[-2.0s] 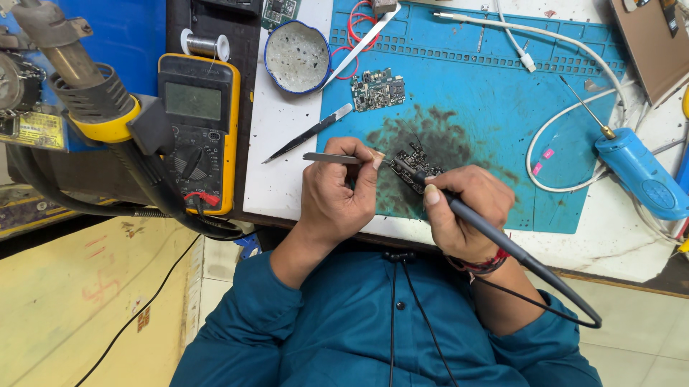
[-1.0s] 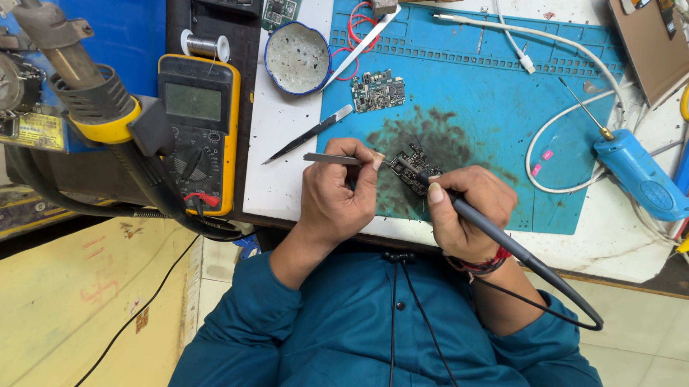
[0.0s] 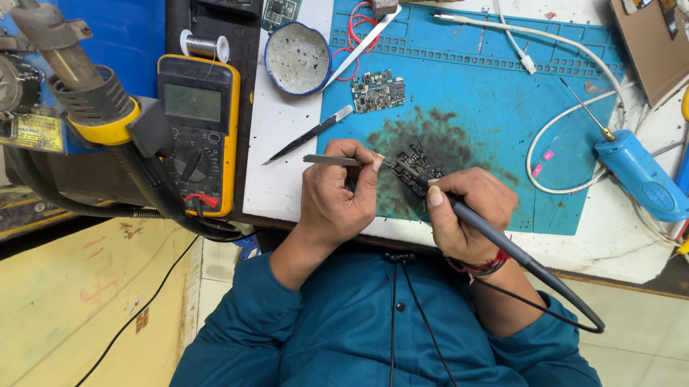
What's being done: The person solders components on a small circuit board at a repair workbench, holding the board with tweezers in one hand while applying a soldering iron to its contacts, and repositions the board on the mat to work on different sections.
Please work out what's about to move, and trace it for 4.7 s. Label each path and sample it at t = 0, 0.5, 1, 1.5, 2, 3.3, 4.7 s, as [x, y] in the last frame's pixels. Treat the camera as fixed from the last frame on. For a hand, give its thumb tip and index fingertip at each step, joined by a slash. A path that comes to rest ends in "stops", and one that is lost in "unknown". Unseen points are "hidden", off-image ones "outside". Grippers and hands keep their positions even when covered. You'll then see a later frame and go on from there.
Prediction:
grey soldering iron: [480, 225] [480, 225] [479, 223] [478, 224] [481, 223] [453, 200] [479, 228]
small black circuit board: [417, 170] [417, 171] [416, 170] [416, 170] [417, 169] [414, 168] [390, 151]
right hand: [434, 184]/[440, 188] [435, 184]/[441, 190] [432, 185]/[439, 189] [432, 185]/[440, 189] [436, 184]/[440, 190] [424, 177]/[440, 156] [447, 197]/[457, 189]

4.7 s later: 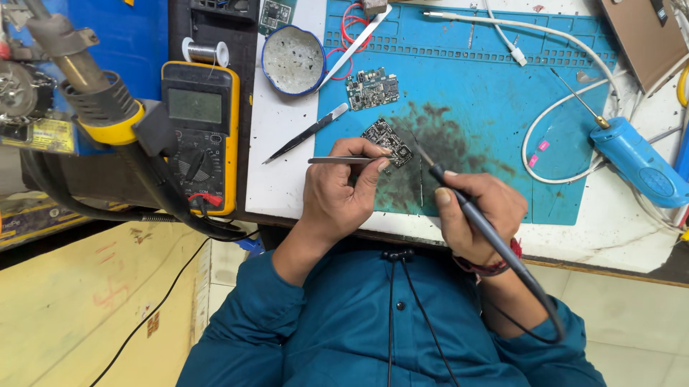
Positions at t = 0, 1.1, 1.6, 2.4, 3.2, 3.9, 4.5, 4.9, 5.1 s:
right hand: [444, 189]/[454, 181] [429, 193]/[441, 188] [428, 191]/[438, 186] [429, 184]/[444, 177] [422, 190]/[434, 186] stops

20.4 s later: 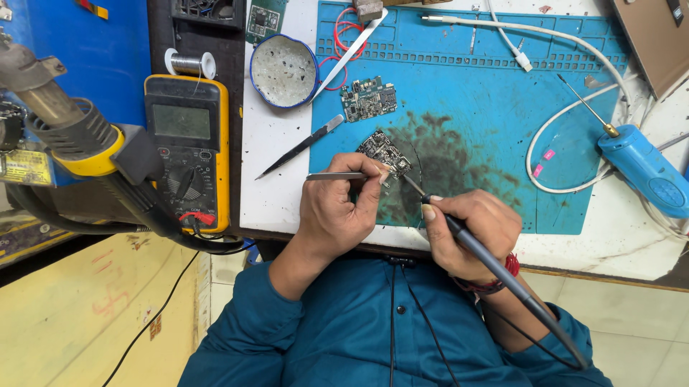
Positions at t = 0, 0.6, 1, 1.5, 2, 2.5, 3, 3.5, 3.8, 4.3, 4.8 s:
right hand: [428, 202]/[439, 202] [430, 202]/[441, 204] [434, 199]/[445, 201] [434, 198]/[446, 200] [435, 196]/[446, 197] [430, 196]/[444, 197] [435, 196]/[451, 193] [432, 199]/[444, 195] [429, 198]/[442, 198] stops

